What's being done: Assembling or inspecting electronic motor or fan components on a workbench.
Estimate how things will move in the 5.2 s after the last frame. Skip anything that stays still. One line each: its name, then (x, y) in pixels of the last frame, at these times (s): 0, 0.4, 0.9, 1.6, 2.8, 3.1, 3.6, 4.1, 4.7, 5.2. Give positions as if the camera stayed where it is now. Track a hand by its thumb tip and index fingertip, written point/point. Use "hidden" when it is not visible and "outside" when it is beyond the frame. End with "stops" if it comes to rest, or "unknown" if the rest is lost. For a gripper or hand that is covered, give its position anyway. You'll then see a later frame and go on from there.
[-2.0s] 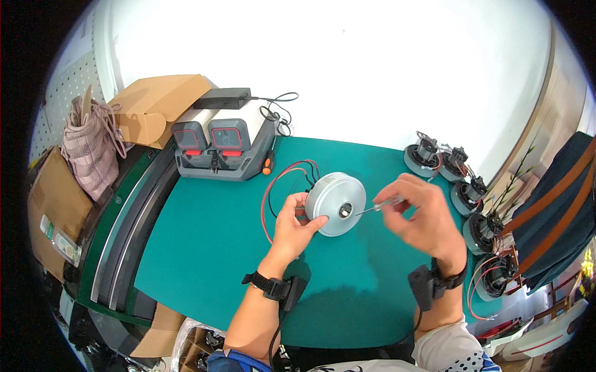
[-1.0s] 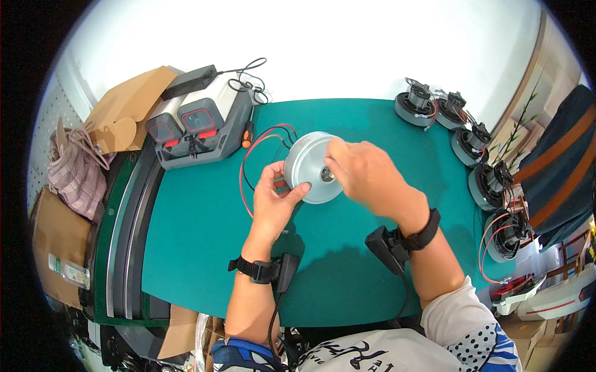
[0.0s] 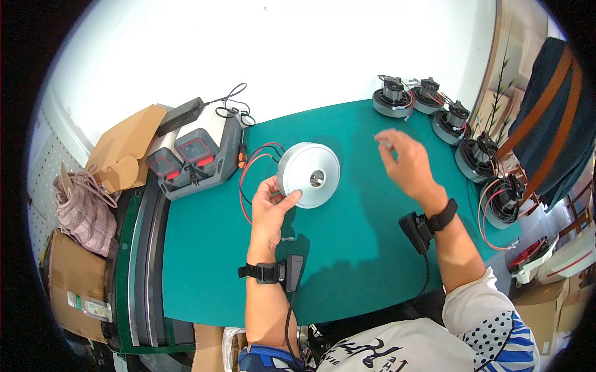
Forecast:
black motor with silver fan housing and wires: (306, 175) (303, 176) (298, 179) (316, 180) (347, 207) stops
small clear-handled screwdriver: (383, 142) (378, 171) (374, 168) stops
left hand: (300, 192)/(286, 177) (291, 191)/(283, 180) (302, 188)/(274, 180) (322, 206)/(299, 181) (308, 234)/(325, 231) (298, 219)/(309, 219) (321, 204)/(325, 195) (317, 204)/(321, 196) (313, 202)/(316, 197) (320, 194)/(319, 193)
right hand: (382, 146)/(382, 140) (384, 185)/(384, 180) (362, 190)/(364, 187) (370, 170)/(354, 165) (369, 237)/(353, 185) (374, 236)/(357, 184) (379, 221)/(357, 187) (375, 182)/(366, 160) (374, 197)/(360, 180) (367, 206)/(359, 196)

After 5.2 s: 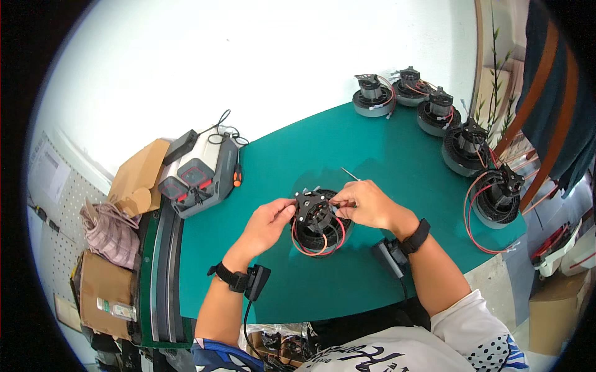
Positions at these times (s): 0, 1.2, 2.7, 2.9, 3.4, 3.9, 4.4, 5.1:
black motor with silver fan housing and wires: (319, 220) (326, 216) outside outside (305, 369) (295, 369) hidden hidden
left hand: (292, 207)/(296, 205) (325, 226)/(314, 194) outside outside (309, 368)/outside (240, 370)/(241, 370) (223, 184)/(220, 184) (249, 154)/(244, 160)
right hand: (339, 214)/(332, 205) (342, 203)/(335, 195) (371, 173)/(368, 167) (372, 174)/(369, 167) (369, 179)/(366, 172) (352, 198)/(350, 189) (311, 232)/(310, 195) (296, 230)/(286, 231)

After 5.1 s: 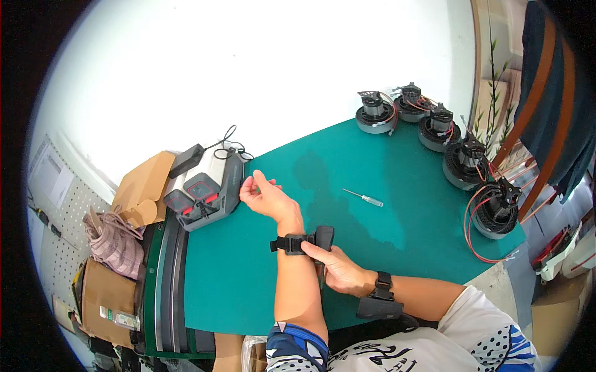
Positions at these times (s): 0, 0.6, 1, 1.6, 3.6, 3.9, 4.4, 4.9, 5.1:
small clear-handled screwdriver: (364, 197) (364, 197) (364, 197) (364, 197) (364, 197) (364, 199) (372, 188) (348, 199) (348, 199)
black motor with silver fan housing and wires: (375, 114) (375, 114) (375, 114) (373, 115) (302, 208) (302, 208) (307, 213) stops
left hand: (257, 171)/(252, 176) (306, 148)/(297, 144) (353, 162)/(345, 157) (372, 142)/(373, 128) (266, 206)/(265, 206) (276, 212)/(275, 205) (288, 222)/(285, 221) (278, 220)/(271, 222) (281, 224)/(273, 228)
right hand: (305, 245)/(294, 246) (315, 227)/(301, 226) (396, 174)/(393, 171) (384, 186)/(380, 185) (389, 186)/(386, 184) (378, 205)/(380, 194) (392, 193)/(393, 187) (356, 202)/(357, 194) (324, 230)/(330, 192)

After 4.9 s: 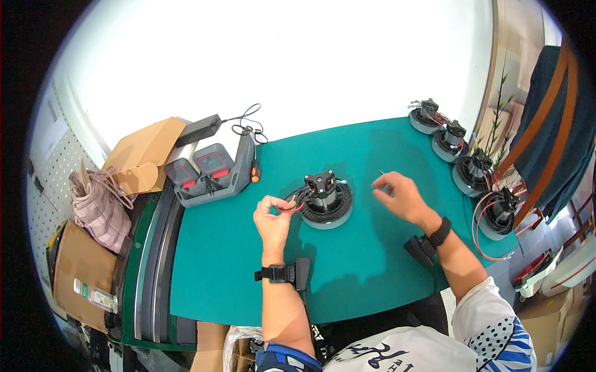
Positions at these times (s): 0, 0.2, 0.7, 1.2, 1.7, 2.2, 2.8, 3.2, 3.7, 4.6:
black motor with silver fan housing and wires: (325, 200) (325, 200) (324, 196) (321, 179) (321, 179) (320, 179) (326, 177) (330, 174) stops
left hand: (294, 205)/(287, 206) (296, 209)/(289, 212) (307, 211)/(301, 211) (326, 214)/(322, 212) (334, 215)/(328, 216) (329, 209)/(323, 213) (304, 200)/(297, 186) (314, 203)/(311, 186) (346, 233)/(346, 221) (315, 196)/(316, 191)
right hand: (377, 195)/(378, 188) (343, 218)/(351, 183) (329, 225)/(333, 175) (348, 195)/(348, 188) (345, 189)/(338, 199) (346, 189)/(341, 200) (342, 195)/(338, 207) (347, 188)/(343, 204) (359, 177)/(346, 194) (350, 187)/(341, 190)

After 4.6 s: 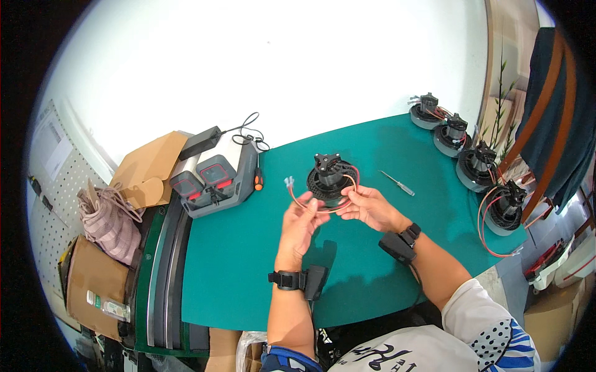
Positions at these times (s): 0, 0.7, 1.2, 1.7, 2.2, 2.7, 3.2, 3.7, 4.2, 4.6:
left hand: (315, 202)/(317, 196) (286, 202)/(289, 196) (290, 199)/(299, 192) (298, 205)/(305, 196) (316, 221)/(324, 220) (295, 205)/(296, 192) (300, 207)/(300, 191) (298, 208)/(300, 190) (291, 200)/(296, 197) (303, 208)/(303, 196)
right hand: (351, 190)/(342, 193) (339, 200)/(348, 214) (356, 187)/(359, 193) (335, 217)/(335, 212) (337, 222)/(336, 218) (336, 223)/(333, 215) (337, 218)/(339, 214) (337, 217)/(339, 213) (335, 219)/(336, 211) (333, 229)/(332, 220)

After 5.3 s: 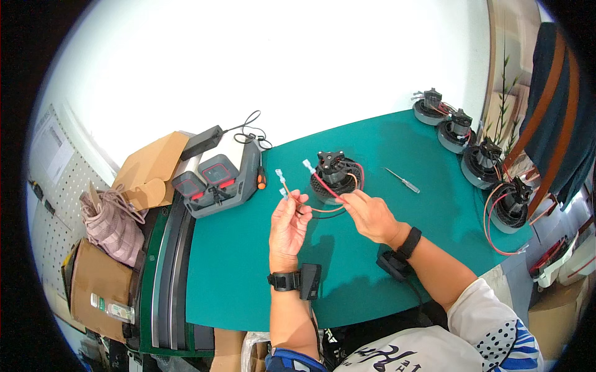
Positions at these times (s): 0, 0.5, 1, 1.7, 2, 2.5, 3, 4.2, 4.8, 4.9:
black motor with silver fan housing and wires: (334, 178) (334, 178) (334, 178) (334, 180) (333, 182) (333, 183) (335, 179) (348, 177) stops
left hand: (288, 200)/(297, 191) (304, 209)/(311, 205) (291, 199)/(295, 199) (298, 204)/(300, 201) (309, 206)/(311, 199) (319, 190)/(319, 190) (315, 182)/(314, 177) (335, 192)/(322, 168) stops
right hand: (346, 206)/(341, 196) (342, 220)/(335, 215) (337, 223)/(336, 213) (362, 152)/(362, 154) (355, 170)/(353, 167) (353, 175)/(353, 167) (356, 177)/(355, 166) (349, 165)/(356, 151) (345, 164)/(354, 150) (346, 160)/(355, 150)

